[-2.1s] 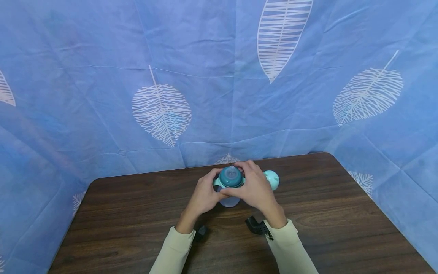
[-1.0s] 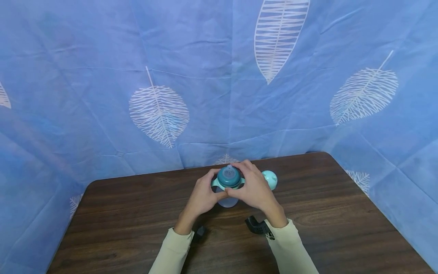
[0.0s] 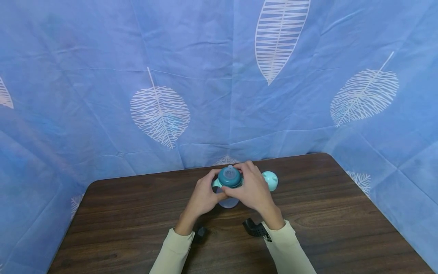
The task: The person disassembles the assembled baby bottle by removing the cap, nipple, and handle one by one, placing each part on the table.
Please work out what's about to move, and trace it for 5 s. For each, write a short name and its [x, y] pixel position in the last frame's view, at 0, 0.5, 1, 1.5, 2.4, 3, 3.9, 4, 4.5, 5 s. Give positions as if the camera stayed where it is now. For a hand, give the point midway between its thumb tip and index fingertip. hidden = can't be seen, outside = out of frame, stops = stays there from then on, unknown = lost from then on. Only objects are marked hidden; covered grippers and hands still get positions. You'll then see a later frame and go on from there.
teal screw collar with clear nipple: [229, 176] [230, 175] [229, 175] [230, 174] [235, 170] [242, 167] [253, 165] [254, 164] [262, 163] [269, 163]
right hand: [233, 177] [234, 175] [234, 175] [234, 174] [240, 171] [247, 168] [259, 165] [260, 165] [268, 164] [275, 162]

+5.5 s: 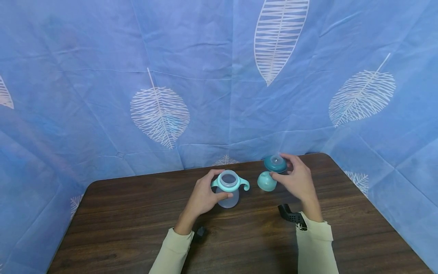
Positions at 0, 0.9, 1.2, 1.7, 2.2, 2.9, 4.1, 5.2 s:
teal screw collar with clear nipple: [275, 164] [285, 169] [287, 171] [287, 176] stops
right hand: [281, 163] [290, 168] [292, 171] [294, 177] [294, 180] [294, 181] [294, 184] [296, 174]

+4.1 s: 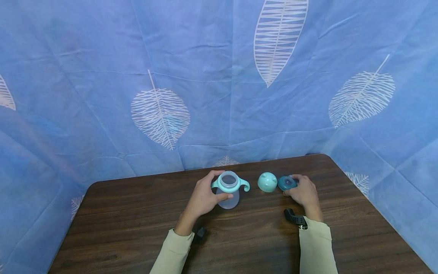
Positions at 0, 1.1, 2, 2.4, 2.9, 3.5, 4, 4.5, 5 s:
right hand: [294, 185] [296, 174] [253, 177] [247, 178] stops

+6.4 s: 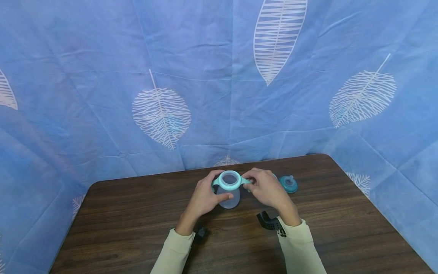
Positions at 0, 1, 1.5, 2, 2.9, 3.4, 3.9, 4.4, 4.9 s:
mint bottle handle ring: [230, 180] [229, 181] [229, 181] [229, 180] [229, 179] [228, 177] [229, 172] [231, 169] [236, 166]
right hand: [247, 183] [247, 184] [247, 184] [247, 184] [247, 184] [246, 183] [247, 180] [249, 179] [254, 177]

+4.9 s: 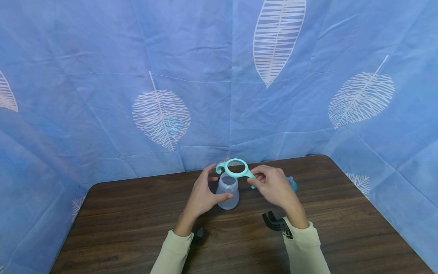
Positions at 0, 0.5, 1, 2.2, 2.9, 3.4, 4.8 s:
mint bottle handle ring: [236, 167] [242, 165] [244, 163] [246, 169] [246, 173] [245, 175] [244, 180]
right hand: [254, 178] [257, 177] [258, 177] [256, 182] [254, 186] [253, 188] [253, 196]

